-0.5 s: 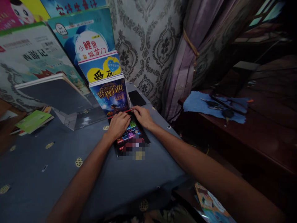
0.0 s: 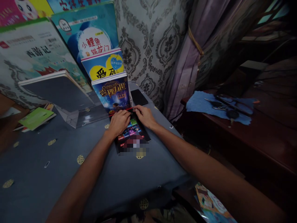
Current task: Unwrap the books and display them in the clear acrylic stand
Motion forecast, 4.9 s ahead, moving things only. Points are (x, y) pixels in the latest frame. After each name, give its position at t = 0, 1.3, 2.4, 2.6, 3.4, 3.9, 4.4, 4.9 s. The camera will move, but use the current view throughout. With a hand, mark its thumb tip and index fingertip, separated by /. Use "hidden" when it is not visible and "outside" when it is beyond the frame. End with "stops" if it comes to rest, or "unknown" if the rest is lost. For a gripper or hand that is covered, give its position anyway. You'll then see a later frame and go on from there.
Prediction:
red and black folk culture book: (129, 132) (128, 130) (129, 128) (128, 129) (113, 142) stops
left hand: (130, 117)/(132, 114) (142, 134)/(146, 130) (128, 151)/(137, 146) (123, 152)/(130, 143) (126, 134)/(120, 131) (127, 126)/(122, 128) (126, 125)/(121, 129) (128, 129)/(122, 128)
right hand: (136, 110)/(131, 109) (136, 109)/(131, 108) (136, 110)/(130, 108) (134, 111)/(130, 110) (131, 115)/(125, 114) (134, 112)/(128, 111) (134, 112)/(128, 110) (131, 116)/(125, 115)

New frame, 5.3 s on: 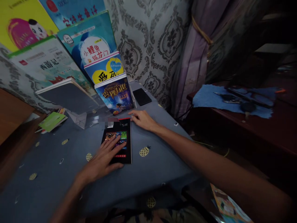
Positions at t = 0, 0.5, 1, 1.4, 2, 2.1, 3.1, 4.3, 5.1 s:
red and black folk culture book: (116, 139) (119, 134) (119, 133) (119, 132) (119, 135) (118, 134) (109, 133) (120, 136) (120, 137)
left hand: (121, 164)/(126, 143) (132, 146)/(130, 138) (130, 144)/(130, 139) (132, 146)/(131, 139) (108, 130)/(105, 123) (107, 127)/(103, 120) (95, 127)/(97, 121) (102, 138)/(110, 129) (104, 134)/(105, 126)
right hand: (133, 117)/(127, 115) (132, 117)/(127, 115) (130, 118)/(124, 118) (126, 128)/(130, 132) (125, 131)/(125, 134) (124, 132)/(124, 134) (119, 133)/(127, 132) (127, 125)/(122, 125) (128, 124)/(124, 125)

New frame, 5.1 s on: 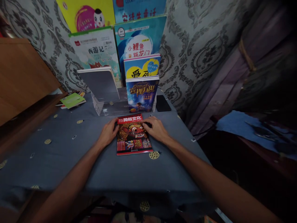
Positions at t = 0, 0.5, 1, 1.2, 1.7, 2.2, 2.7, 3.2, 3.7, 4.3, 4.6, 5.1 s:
red and black folk culture book: (132, 133) (131, 132) (131, 133) (131, 134) (127, 133) (126, 132) (127, 131) (129, 131) (129, 131) (129, 131) (128, 131) (127, 132)
left hand: (118, 125)/(121, 119) (119, 124)/(121, 121) (135, 120)/(140, 116) (137, 119)/(141, 116) (137, 121)/(141, 120) (141, 121)/(138, 119) (142, 120)/(138, 119) (130, 153)/(136, 139) (132, 149)/(134, 143) (134, 151)/(135, 143) (133, 140)/(135, 137) (136, 122)/(140, 117)
right hand: (144, 124)/(139, 123) (144, 124)/(138, 121) (146, 123)/(140, 118) (146, 123)/(140, 117) (143, 122)/(138, 117) (149, 118)/(145, 112) (148, 119)/(143, 109) (143, 122)/(138, 116) (138, 127)/(136, 120) (136, 146)/(133, 121) (135, 147)/(134, 122) (135, 147)/(136, 121)

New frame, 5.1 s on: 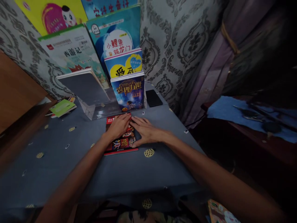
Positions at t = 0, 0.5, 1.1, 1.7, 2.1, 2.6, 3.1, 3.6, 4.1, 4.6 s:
left hand: (128, 121)/(132, 116) (127, 120)/(132, 115) (115, 120)/(117, 119) (110, 120)/(113, 119) (110, 120)/(113, 118) (110, 121)/(113, 119) (110, 121)/(112, 120) (111, 121)/(112, 120) (114, 124)/(113, 119) (115, 140)/(113, 130)
right hand: (129, 148)/(128, 121) (130, 152)/(124, 125) (131, 150)/(125, 125) (114, 132)/(112, 124) (120, 123)/(119, 116) (123, 121)/(122, 116) (124, 131)/(123, 122) (122, 143)/(122, 129) stops

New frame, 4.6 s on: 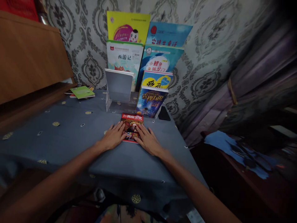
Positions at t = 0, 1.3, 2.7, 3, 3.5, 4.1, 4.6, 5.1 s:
left hand: (126, 134)/(126, 125) (124, 134)/(125, 127) (126, 124)/(126, 120) (126, 119)/(127, 116) (126, 120)/(126, 116) (124, 115)/(126, 111) (125, 116)/(126, 115) (123, 113)/(122, 113)
right hand: (134, 137)/(135, 126) (142, 151)/(138, 140) (137, 124)/(137, 120) (139, 121)/(139, 116) (138, 123)/(140, 118) (138, 124)/(139, 119) (138, 124)/(139, 119) (137, 122)/(138, 115)

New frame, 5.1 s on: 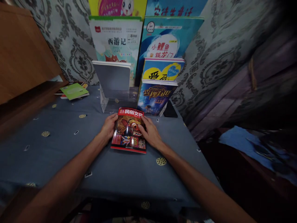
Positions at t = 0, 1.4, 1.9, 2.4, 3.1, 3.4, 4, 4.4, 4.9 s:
red and black folk culture book: (129, 129) (127, 127) (126, 125) (117, 121) (112, 107) (110, 98) (113, 70) (112, 65) (113, 70)
left hand: (121, 115)/(120, 114) (116, 112)/(115, 112) (117, 109)/(117, 111) (105, 110)/(106, 110) (99, 94)/(102, 94) (97, 85)/(99, 87) (97, 60)/(98, 60) (94, 55)/(96, 54) (95, 62)/(98, 60)
right hand: (138, 124)/(139, 115) (138, 125)/(135, 119) (137, 124)/(132, 121) (125, 120)/(124, 118) (121, 106)/(121, 104) (120, 99)/(121, 97) (127, 77)/(124, 74) (127, 71)/(124, 67) (128, 76)/(125, 74)

